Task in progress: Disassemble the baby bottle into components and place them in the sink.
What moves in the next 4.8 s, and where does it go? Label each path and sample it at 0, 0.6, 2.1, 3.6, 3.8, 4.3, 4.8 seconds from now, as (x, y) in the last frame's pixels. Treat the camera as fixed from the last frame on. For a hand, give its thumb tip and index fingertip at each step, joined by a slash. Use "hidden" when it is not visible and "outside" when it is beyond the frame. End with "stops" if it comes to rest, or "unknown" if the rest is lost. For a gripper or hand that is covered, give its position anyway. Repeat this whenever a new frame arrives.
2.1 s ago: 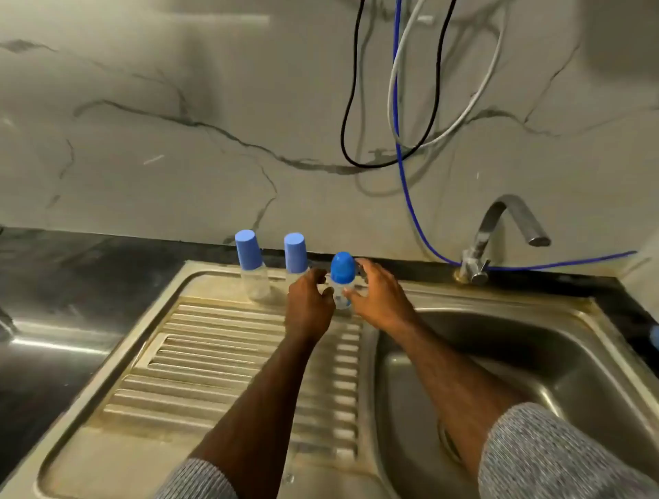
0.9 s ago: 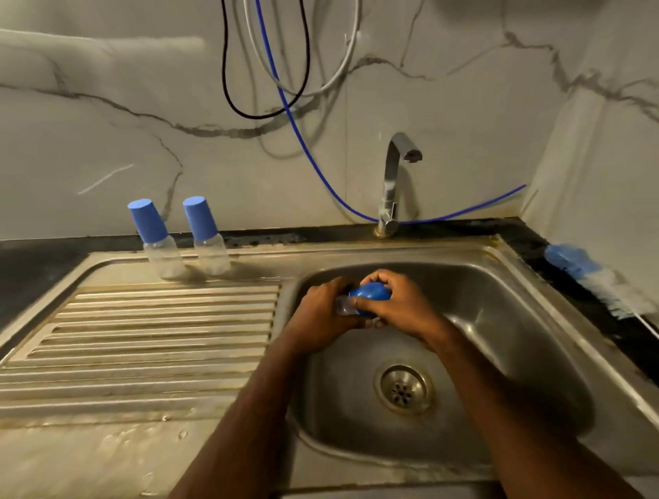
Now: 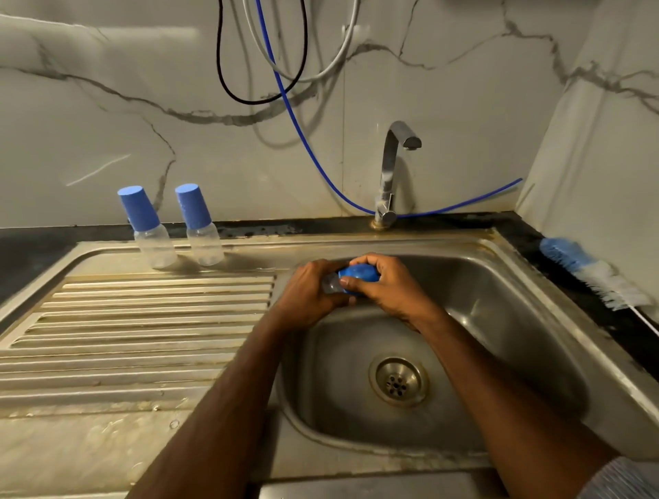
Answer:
blue domed bottle cap: (361, 274) (359, 271) (440, 325) (447, 326) stops
small clear printed bottle body: (332, 284) (329, 285) (368, 290) (364, 276) (361, 277) (357, 278) (357, 284)
sky blue screw ring: hidden (340, 277) (378, 275) (380, 273) (377, 273) (375, 278) (377, 281)
clear silicone nipple: hidden hidden (387, 262) (398, 266) (395, 268) (391, 272) (392, 278)
left hand: (353, 293)/(346, 259) (352, 294)/(346, 258) (387, 290)/(370, 269) (382, 291)/(376, 262) (381, 292)/(375, 264) (373, 294)/(368, 265) (373, 302)/(365, 271)
right hand: (341, 282)/(347, 266) (343, 289)/(354, 257) (445, 321)/(444, 315) (384, 280)/(384, 253) (376, 278)/(379, 264) (383, 289)/(377, 266) (381, 297)/(374, 269)

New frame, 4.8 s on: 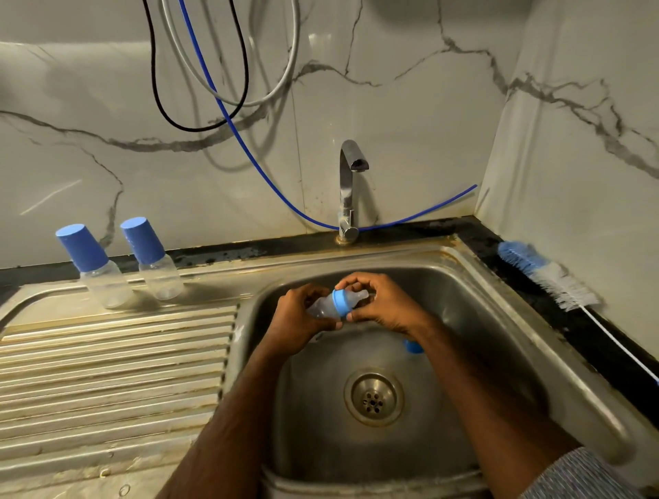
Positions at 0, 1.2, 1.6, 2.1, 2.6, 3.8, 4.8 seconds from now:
small clear printed bottle body: (321, 309) (307, 334) (308, 338) (309, 348) stops
sky blue screw ring: (342, 302) (346, 319) (343, 315) (333, 296) (329, 295) (339, 298) (336, 289)
clear silicone nipple: (357, 297) (359, 309) (357, 307) (347, 291) (342, 293) (348, 297) (326, 293)
left hand: (340, 324)/(330, 293) (315, 346)/(303, 324) (320, 351)/(305, 323) (337, 314)/(328, 285) (328, 303)/(325, 283) (339, 303)/(336, 287) (338, 301)/(329, 293)
right hand: (346, 319)/(338, 291) (351, 321)/(346, 304) (349, 319)/(343, 304) (339, 299)/(337, 287) (340, 295)/(337, 285) (348, 298)/(348, 295) (341, 295)/(340, 287)

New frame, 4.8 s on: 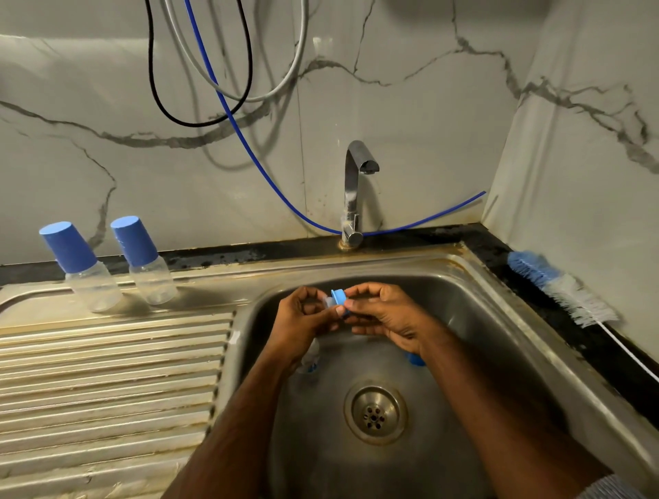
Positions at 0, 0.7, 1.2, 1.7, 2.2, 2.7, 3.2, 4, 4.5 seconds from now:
sky blue screw ring: (339, 298) (342, 357) stops
clear silicone nipple: (329, 302) (313, 313) (319, 315) (327, 320) (384, 341) (383, 353) stops
periwinkle flat-topped bottle cap: (133, 240) (133, 240) (133, 240) (133, 240) (133, 240) (133, 240) (133, 240) (130, 242) (259, 258)
clear bottle body: (154, 282) (154, 282) (154, 282) (154, 282) (154, 282) (154, 282) (154, 282) (154, 286) (241, 289)
left hand: (341, 310)/(331, 302) (319, 318)/(314, 310) (325, 319)/(320, 314) (335, 329)/(328, 316) (335, 339)/(327, 325) (336, 341)/(329, 331) (277, 291)/(267, 303) (115, 298)/(99, 297) (240, 309)/(211, 264)
right hand: (345, 304)/(343, 295) (341, 361)/(341, 337) (344, 352)/(344, 328) (331, 318)/(328, 307) (394, 340)/(385, 334) (392, 354)/(387, 345) (304, 302)/(303, 299) (121, 255)/(112, 222) (249, 252)/(256, 227)

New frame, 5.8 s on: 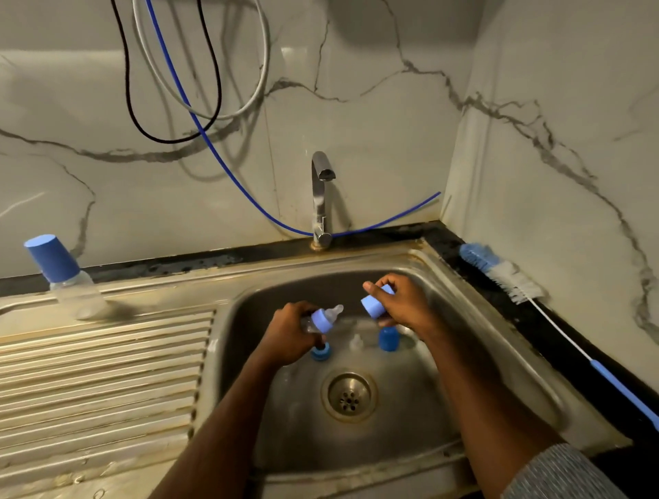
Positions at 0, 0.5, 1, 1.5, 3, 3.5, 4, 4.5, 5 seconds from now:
periwinkle flat-topped bottle cap: (377, 301) (406, 365) (409, 368) stops
clear bottle body: (307, 327) (321, 345) (323, 348) (321, 347) (322, 335) (322, 335) (293, 358) (280, 389) (277, 398)
periwinkle screw ring: (321, 321) (328, 318) (331, 321) (332, 321) (344, 319) (343, 318) (349, 325) (350, 336) (344, 335)
clear silicone nipple: (335, 312) (334, 306) (337, 309) (340, 310) (360, 309) (358, 312) (361, 315) (362, 325) (358, 325)
left hand: (326, 340)/(320, 313) (335, 334)/(327, 312) (339, 336)/(332, 313) (338, 338)/(331, 315) (331, 335)/(328, 326) (328, 343)/(326, 323) (305, 379)/(298, 341) (279, 395)/(288, 354) (288, 398)/(289, 346)
right hand: (362, 283)/(373, 294) (400, 362)/(398, 356) (409, 371)/(399, 352) (391, 360)/(392, 340) (342, 316)/(347, 315) (344, 332)/(341, 314) (357, 345)/(341, 319) (358, 354)/(342, 331) (348, 348)/(336, 329)

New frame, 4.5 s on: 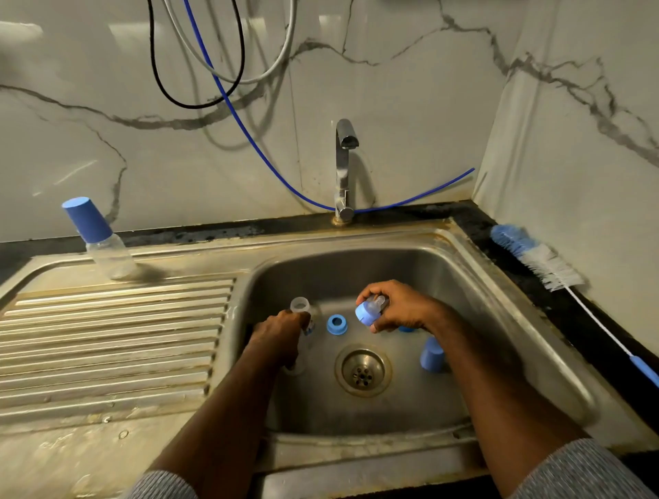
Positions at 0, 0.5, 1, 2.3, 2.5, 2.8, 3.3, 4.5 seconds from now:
periwinkle screw ring: (367, 313) (360, 311) (339, 284) (345, 291) (346, 285) (347, 286) (344, 283) (329, 363)
clear silicone nipple: (379, 302) (375, 303) (355, 282) (356, 292) (347, 289) (334, 284) (329, 285) (317, 292)
left hand: (293, 364)/(304, 326) (302, 367)/(305, 319) (345, 298)/(342, 271) (349, 299)/(350, 285) (347, 292)/(349, 278) (351, 294)/(350, 275) (344, 292)/(339, 283) (325, 295)/(322, 285)
right hand: (373, 331)/(359, 307) (364, 324)/(352, 305) (348, 296)/(345, 280) (352, 298)/(353, 293) (353, 292)/(353, 287) (357, 291)/(353, 288) (355, 279)/(351, 283) (328, 376)/(327, 354)

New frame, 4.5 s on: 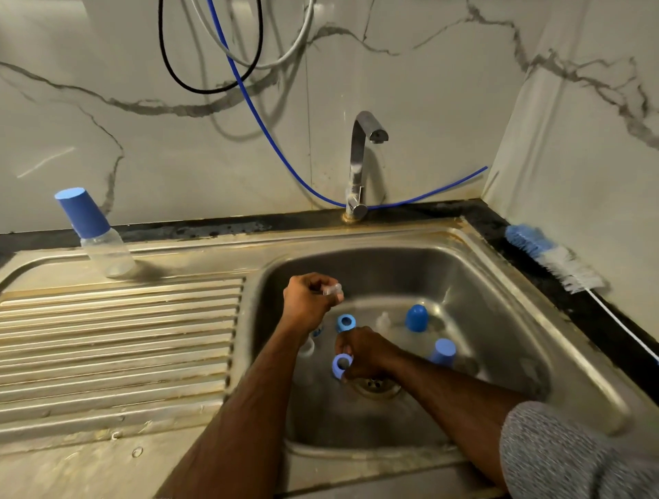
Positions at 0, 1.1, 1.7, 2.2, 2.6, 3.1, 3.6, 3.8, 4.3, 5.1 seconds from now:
clear silicone nipple: (334, 292) (406, 347) (412, 360) stops
periwinkle flat-topped bottle cap: (82, 213) (82, 213) (82, 213) (82, 213) (82, 213) (81, 214) (176, 226) (291, 252) (398, 297) (421, 300)
clear baby bottle with ring and nipple: (108, 254) (108, 254) (108, 254) (108, 254) (108, 254) (103, 259) (138, 252) (263, 273) (363, 309) (339, 310)
left hand: (341, 295)/(337, 285) (353, 315)/(342, 295) (349, 314)/(340, 305) (273, 264)/(266, 274) (114, 257)/(104, 267) (62, 267)/(54, 272) (156, 272)/(127, 244) (273, 296)/(259, 245) (388, 320)/(387, 280) (355, 328)/(352, 303)
right hand: (342, 378)/(339, 356) (397, 333)/(394, 324) (400, 347)/(397, 337) (303, 286)/(300, 283) (155, 257)/(148, 246) (81, 239)/(62, 186) (160, 219)/(179, 198) (288, 244)/(292, 222) (400, 289)/(395, 281) (417, 283)/(422, 294)

